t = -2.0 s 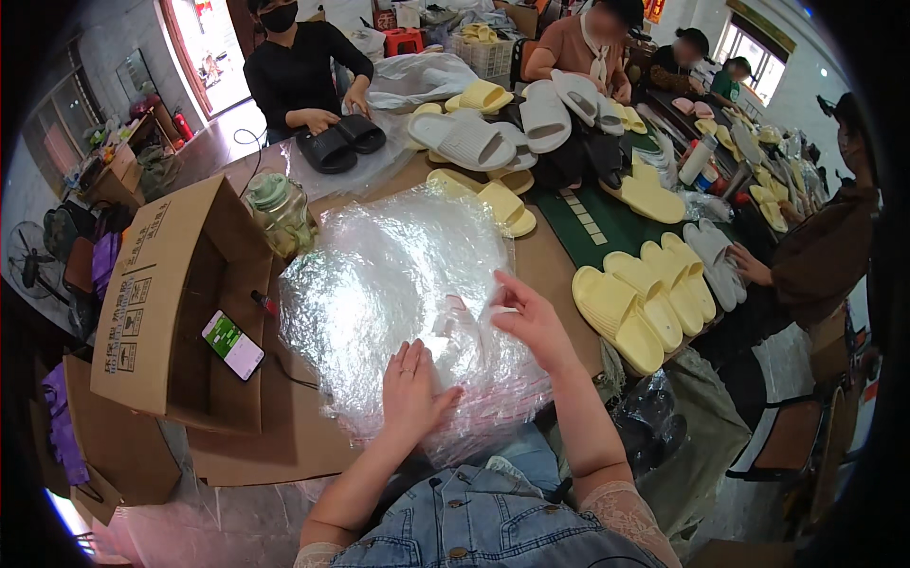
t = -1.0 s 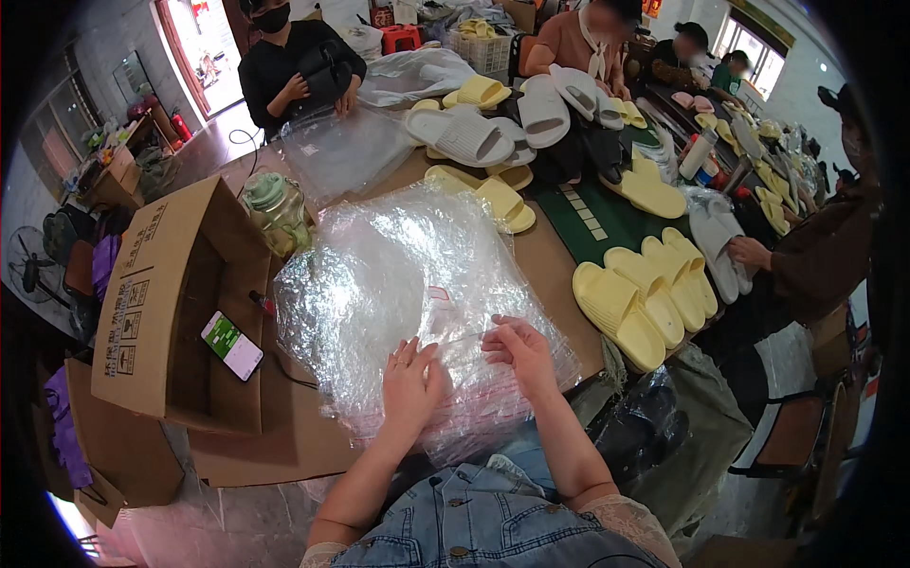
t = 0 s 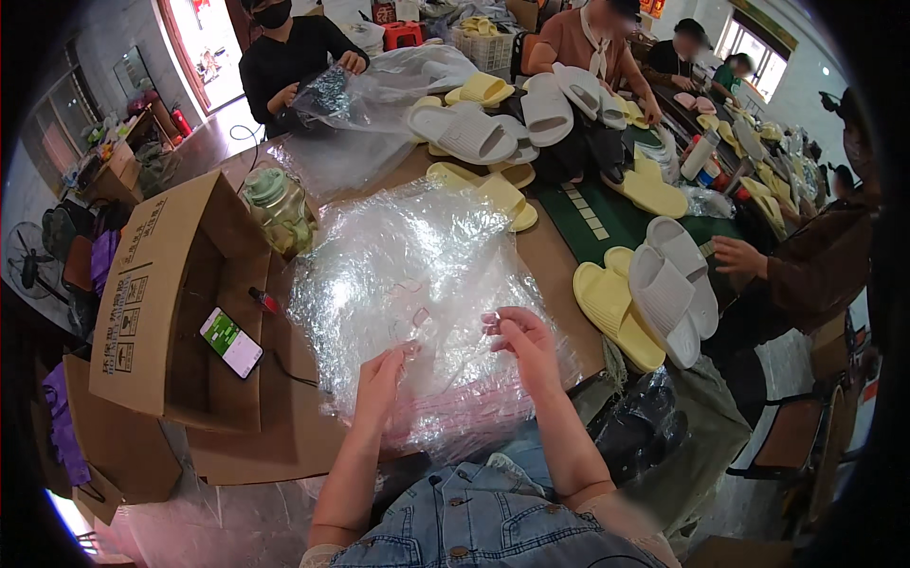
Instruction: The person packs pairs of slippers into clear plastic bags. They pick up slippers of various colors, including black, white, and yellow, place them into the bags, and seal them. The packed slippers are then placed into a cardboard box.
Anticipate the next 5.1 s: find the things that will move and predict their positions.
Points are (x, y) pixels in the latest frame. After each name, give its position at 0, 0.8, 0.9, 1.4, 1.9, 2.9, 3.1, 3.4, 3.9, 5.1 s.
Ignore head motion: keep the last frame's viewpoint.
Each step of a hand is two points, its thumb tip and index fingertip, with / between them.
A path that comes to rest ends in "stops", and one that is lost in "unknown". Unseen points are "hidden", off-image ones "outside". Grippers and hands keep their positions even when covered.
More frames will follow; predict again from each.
clear plastic bag: (448, 319) (424, 304) (424, 304) (417, 303) (415, 303) (421, 307) (441, 313) (481, 331) (492, 328) (358, 375)
left hand: (400, 351)/(415, 348) (424, 363)/(422, 358) (419, 361)/(421, 357) (408, 354)/(420, 358) (408, 354)/(419, 359) (412, 360)/(420, 369) (427, 367)/(427, 355) (471, 408)/(442, 359) (469, 412)/(436, 359) (317, 460)/(312, 429)
right hand: (504, 323)/(495, 313) (431, 351)/(442, 315) (428, 354)/(439, 317) (516, 347)/(537, 324) (514, 331)/(519, 339) (520, 341)/(506, 322) (449, 403)/(482, 326) (449, 361)/(479, 320) (527, 323)/(496, 310) (449, 330)/(433, 316)

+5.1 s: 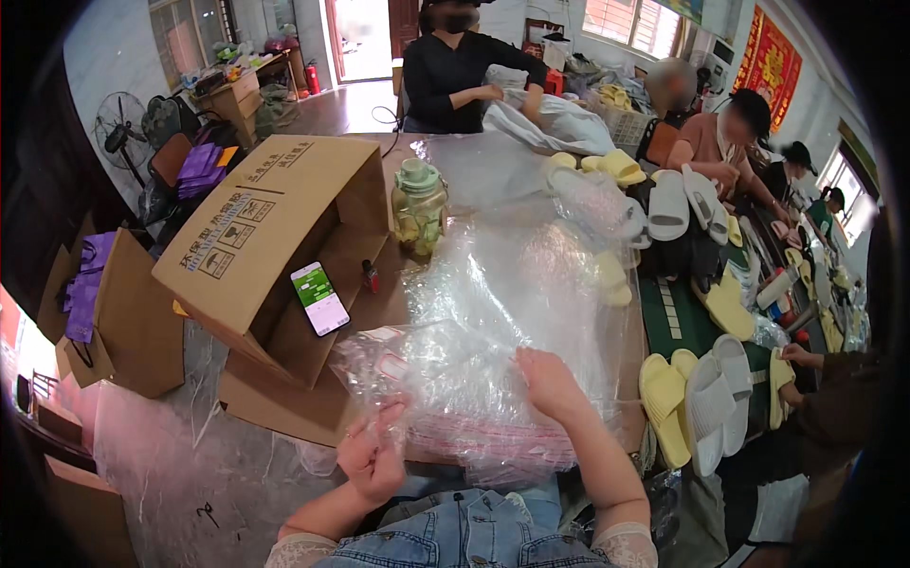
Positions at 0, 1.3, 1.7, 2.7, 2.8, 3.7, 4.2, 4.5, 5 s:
pair of light grey slippers: (718, 402) (727, 391) (715, 391) (584, 444) (582, 445) (509, 348) (522, 341) (526, 358) (519, 355)
clear plastic bag: (434, 376) (530, 348) (530, 348) (506, 340) (513, 345) (518, 355) (523, 354) (522, 366) (515, 364)
left hand: (379, 435)/(395, 406) (515, 442)/(511, 379) (501, 425)/(508, 382) (521, 383)/(543, 370) (532, 394)/(556, 380) (514, 426)/(531, 423) (500, 428)/(516, 420) (481, 362)/(479, 333) (461, 352)/(450, 321)
right hand: (528, 369)/(518, 351) (706, 429)/(732, 415) (718, 391)/(731, 382) (583, 458)/(586, 442) (578, 452)/(584, 439) (501, 361)/(512, 351) (502, 353)/(522, 338) (514, 472)/(515, 443) (512, 354)/(539, 346)

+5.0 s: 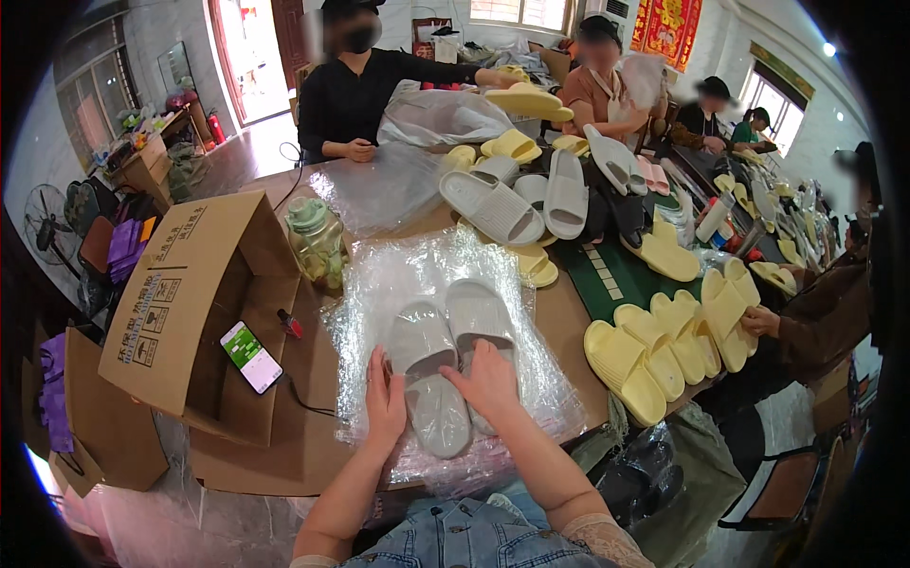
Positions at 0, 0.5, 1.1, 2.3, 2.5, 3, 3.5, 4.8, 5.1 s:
pair of light grey slippers: (455, 364) (491, 384) (510, 388) (615, 457) (662, 467) (658, 453) stops
pair of yellow slippers: (731, 311) (731, 311) (731, 311) (731, 311) (731, 311) (676, 332) (656, 336) (530, 356) (589, 396)
clear plastic bag: (455, 372) (490, 389) (507, 391) (613, 460) (661, 469) (658, 453) stops
left hand: (397, 375)/(378, 348) (385, 372)/(378, 348) (397, 374)/(395, 353) (393, 379)/(386, 356) (399, 381)/(391, 357) (416, 387)/(403, 362) (468, 444)/(464, 397) (465, 435)/(460, 398) (470, 431)/(470, 400)
right hand: (448, 364)/(473, 349) (486, 390)/(502, 391) (522, 397)/(530, 394) (609, 432)/(616, 427) (643, 439)/(647, 440) (675, 345)/(688, 336) (672, 335)/(674, 344) (550, 349)/(549, 347) (607, 394)/(604, 384)

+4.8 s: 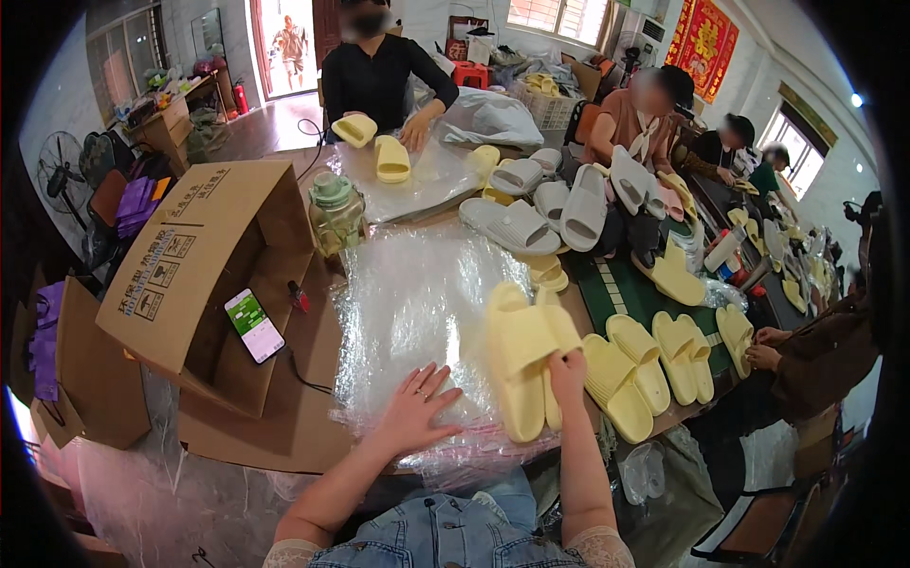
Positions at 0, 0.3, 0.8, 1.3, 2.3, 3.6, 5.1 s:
pair of yellow slippers: (532, 358) (585, 403) (582, 411) (529, 428) (474, 358) (500, 397) (619, 484)
clear plastic bag: (429, 348) (429, 348) (442, 358) (437, 355) (463, 363) (491, 403) (610, 490)
left hand: (459, 428)/(459, 391) (464, 425)/(468, 395) (460, 409)/(464, 389) (453, 388)/(451, 382) (478, 471)/(484, 462) (424, 387)/(411, 352) (417, 382)/(409, 351)
right hand: (551, 354)/(550, 352) (602, 405)/(600, 395) (600, 407)/(594, 395) (547, 439)/(552, 416) (473, 362)/(490, 349) (503, 406)/(512, 407) (588, 443)/(599, 440)

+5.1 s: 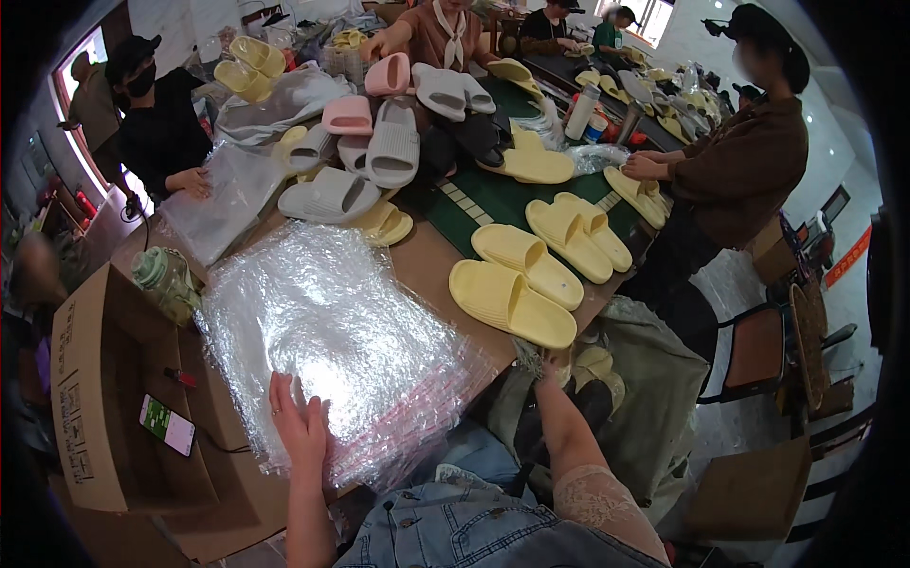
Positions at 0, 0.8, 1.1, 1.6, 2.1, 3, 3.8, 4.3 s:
pair of yellow slippers: (518, 285) (497, 276) (502, 298) (499, 357) (427, 407) (332, 371) (347, 361) (498, 379)
clear plastic bag: (341, 355) (341, 355) (341, 355) (341, 355) (326, 353) (348, 369) (355, 366) (505, 381)
left hand: (313, 400)/(290, 377) (342, 411)/(315, 381) (369, 443)/(348, 400) (362, 394)/(352, 372) (359, 402)/(358, 374) (333, 408)/(309, 375) (330, 392)/(310, 361) (314, 392)/(287, 366)
right hand: (533, 352)/(543, 343) (501, 272)/(510, 269) (507, 288)/(517, 292) (504, 360)/(503, 342) (438, 407)/(450, 397) (420, 465)/(396, 437) (347, 359)/(361, 355) (508, 397)/(514, 376)

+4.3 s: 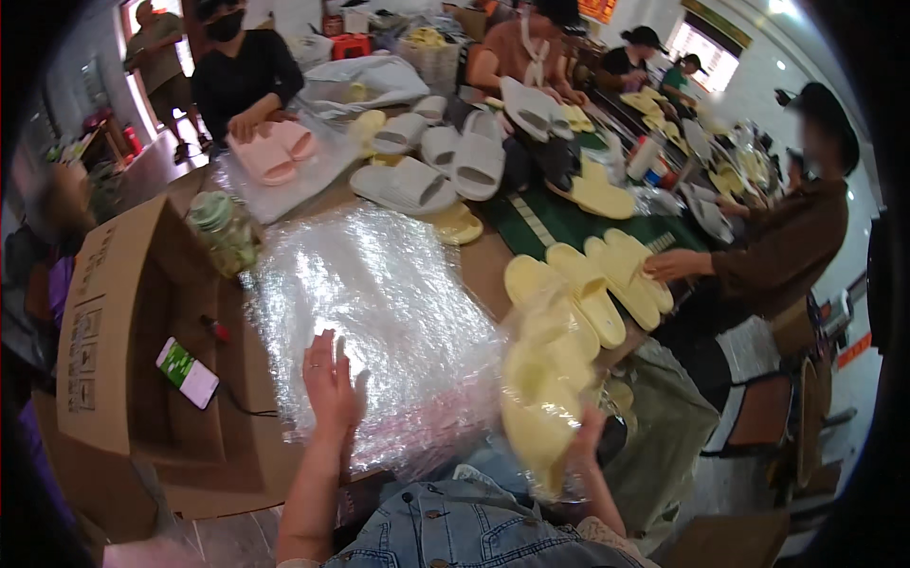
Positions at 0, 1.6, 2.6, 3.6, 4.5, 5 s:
pair of yellow slippers: (545, 390) (595, 404) stops
pair of yellow slippers: (569, 291) (560, 299) (554, 354) (439, 395) (401, 341) (398, 339)
clear plastic bag: (545, 395) (595, 404) stops
clear plastic bag: (373, 338) (373, 338) (373, 338) (387, 340) (404, 346) (402, 345)
left hand: (353, 369)/(334, 337) (350, 365)/(335, 343) (399, 402)/(396, 368) (434, 403)/(441, 394) (364, 366)/(339, 331) (366, 372)/(346, 334)
right hand: (547, 409)/(557, 391) (603, 315)/(614, 308) (559, 361)/(561, 347) (439, 404)/(456, 400) (491, 460)/(478, 451) (396, 339)/(413, 336)

